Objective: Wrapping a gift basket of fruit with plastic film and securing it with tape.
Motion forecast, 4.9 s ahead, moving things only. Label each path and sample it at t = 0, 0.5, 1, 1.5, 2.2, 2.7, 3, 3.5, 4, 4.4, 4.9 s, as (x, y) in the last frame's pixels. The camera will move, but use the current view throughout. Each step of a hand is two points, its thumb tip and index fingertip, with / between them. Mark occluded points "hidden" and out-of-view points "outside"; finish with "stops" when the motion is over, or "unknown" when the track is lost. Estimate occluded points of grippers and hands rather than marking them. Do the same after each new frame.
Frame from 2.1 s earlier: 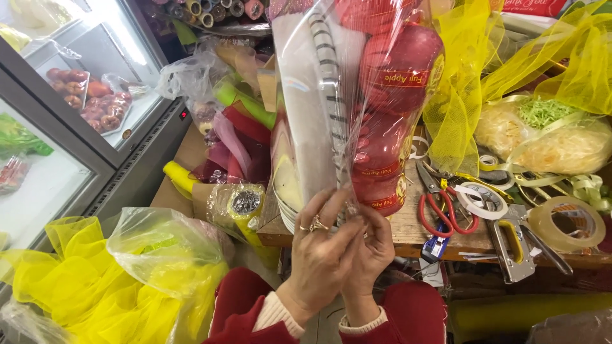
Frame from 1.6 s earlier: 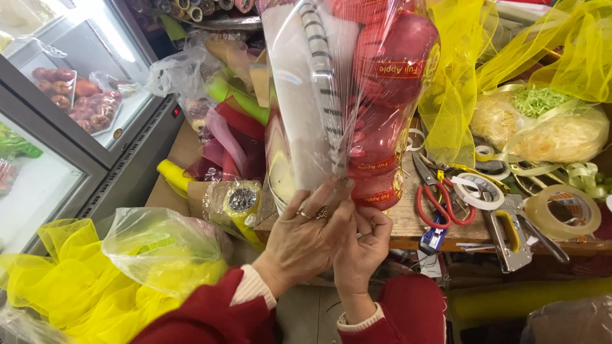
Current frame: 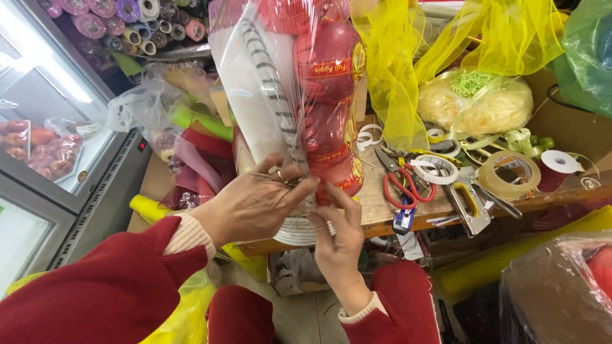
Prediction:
left hand: (280, 202)/(309, 187) (307, 198)/(302, 199) (298, 202)/(303, 199) (305, 198)/(317, 197) (315, 196)/(318, 192) (310, 216)/(320, 191) (310, 222)/(323, 199) (297, 230)/(324, 207) (300, 231)/(330, 212) (318, 266)/(343, 239) (347, 213)/(348, 219)
right hand: (313, 214)/(313, 210) (313, 210)/(311, 207) (291, 221)/(288, 223) (322, 220)/(319, 221) (320, 211)/(329, 221) (322, 209)/(331, 221) (322, 207)/(332, 221) (360, 214)/(360, 212) (390, 240)/(387, 241) (366, 218)/(369, 199) (354, 214)/(350, 204)

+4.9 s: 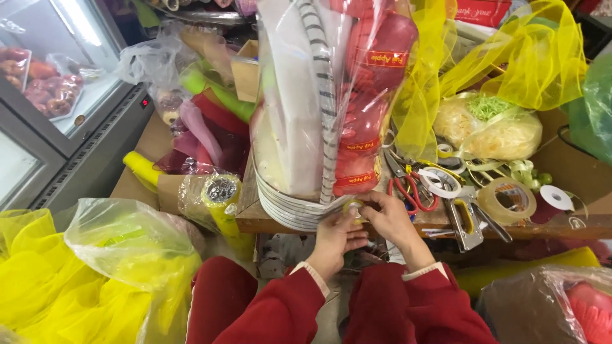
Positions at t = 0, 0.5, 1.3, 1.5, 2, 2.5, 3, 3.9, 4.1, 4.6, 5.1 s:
small yellow tape roll: (354, 210) (269, 210) (238, 157) (237, 163) (251, 182) stops
small yellow tape roll: (445, 150) (445, 150) (445, 150) (445, 150) (466, 149) (359, 261) (326, 253) (331, 262) (329, 261) (334, 222) (339, 173)
left hand: (354, 207)/(351, 214) (280, 209)/(282, 216) (234, 150)/(238, 158) (218, 151)/(231, 162) (238, 207)/(233, 205) (355, 250)/(365, 238) (316, 250)/(323, 245) (327, 277)/(323, 255) (325, 269)/(322, 257) (329, 236)/(332, 222) (343, 189)/(341, 171)
right hand: (361, 209)/(358, 199) (359, 224)/(354, 218) (414, 223)/(408, 221) (456, 162)/(455, 151) (465, 159)/(463, 164) (374, 250)/(376, 267) (344, 274)/(341, 258) (344, 272)/(343, 250) (341, 271)/(341, 250) (341, 238)/(351, 214) (343, 183)/(351, 166)

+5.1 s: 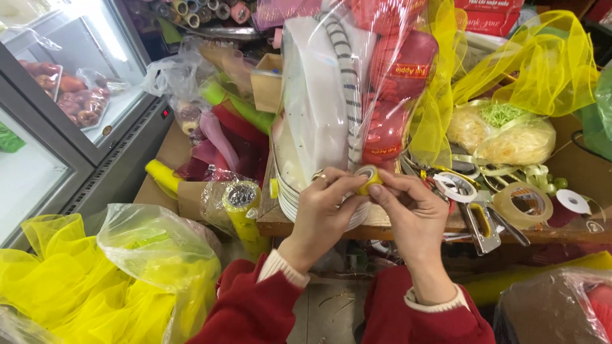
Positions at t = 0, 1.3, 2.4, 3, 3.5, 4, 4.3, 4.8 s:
small yellow tape roll: (367, 180) (352, 220) (366, 256) (367, 257) (366, 258) (357, 246) (356, 247) (362, 252)
left hand: (371, 194)/(370, 178) (347, 231)/(348, 216) (357, 257)/(366, 240) (358, 256)/(366, 240) (358, 258)/(365, 240) (360, 266)/(352, 251) (356, 256)/(355, 252) (359, 265)/(362, 253)
right hand: (370, 189)/(378, 173) (360, 238)/(369, 239) (378, 259)/(371, 264) (378, 261)/(370, 264) (379, 260)/(372, 263) (375, 246)/(366, 236) (366, 249)/(361, 251) (371, 262)/(370, 258)

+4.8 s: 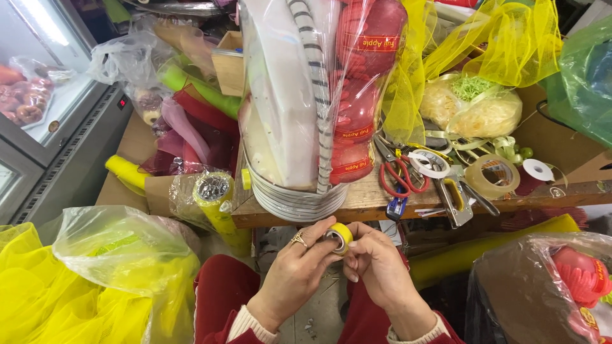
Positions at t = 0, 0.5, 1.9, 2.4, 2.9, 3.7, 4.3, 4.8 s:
small yellow tape roll: (338, 238) (334, 235) (329, 232) (335, 240) (313, 240) (334, 190) (332, 184) (330, 184)
left hand: (335, 253)/(338, 241) (332, 253)/(332, 241) (340, 244)/(332, 242) (343, 259)/(332, 244) (317, 251)/(312, 251) (344, 197)/(342, 195) (341, 191)/(339, 189) (340, 190)/(334, 185)
right hand: (348, 247)/(347, 243) (347, 259)/(339, 239) (366, 228)/(367, 226) (387, 213)/(387, 212) (405, 191)/(405, 190) (343, 70)/(325, 70) (323, 62)/(323, 63) (297, 27)/outside

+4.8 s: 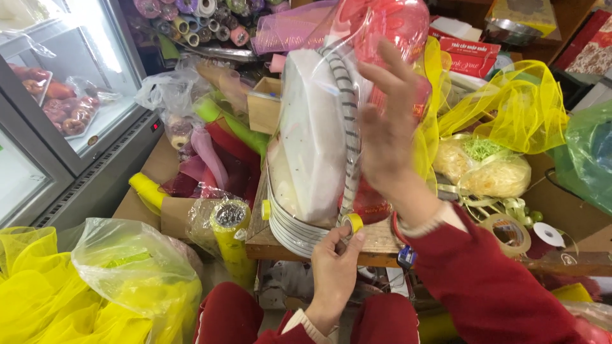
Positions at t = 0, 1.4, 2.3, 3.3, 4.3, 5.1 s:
small yellow tape roll: (352, 224) (340, 256) (328, 274) (341, 253) (343, 268) (312, 295)
red-handled scissors: (398, 227) (398, 227) (398, 227) (408, 220) (410, 263) (397, 228)
left hand: (362, 230)/(355, 225) (350, 254)/(334, 283) (345, 263)/(331, 279) (348, 254)/(349, 265) (342, 256)/(346, 256) (311, 283)/(316, 282)
right hand: (351, 93)/(353, 66) (313, 210)/(315, 172) (301, 236)/(291, 226) (410, 238)/(418, 232) (409, 277)/(400, 267) (355, 249)/(399, 217)

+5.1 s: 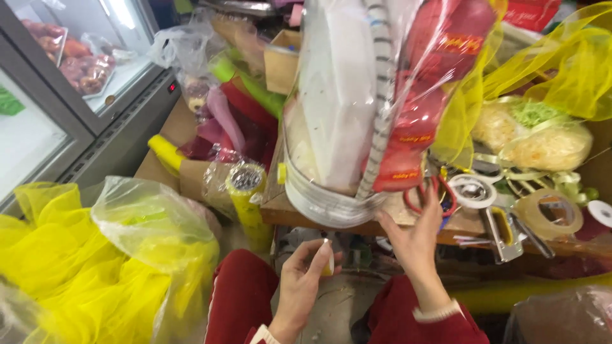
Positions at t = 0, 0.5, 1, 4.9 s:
film-wrapped fruit gift basket: (375, 103) (375, 103) (375, 103) (303, 96)
small yellow tape roll: (327, 260) (331, 282) (349, 289) (441, 178)
left hand: (327, 247)/(332, 247) (343, 293)/(338, 269) (361, 303)/(355, 267) (270, 216)/(281, 211)
right hand: (377, 215)/(430, 182) (352, 264)/(351, 245) (359, 276)/(359, 281) (399, 163)/(379, 162)

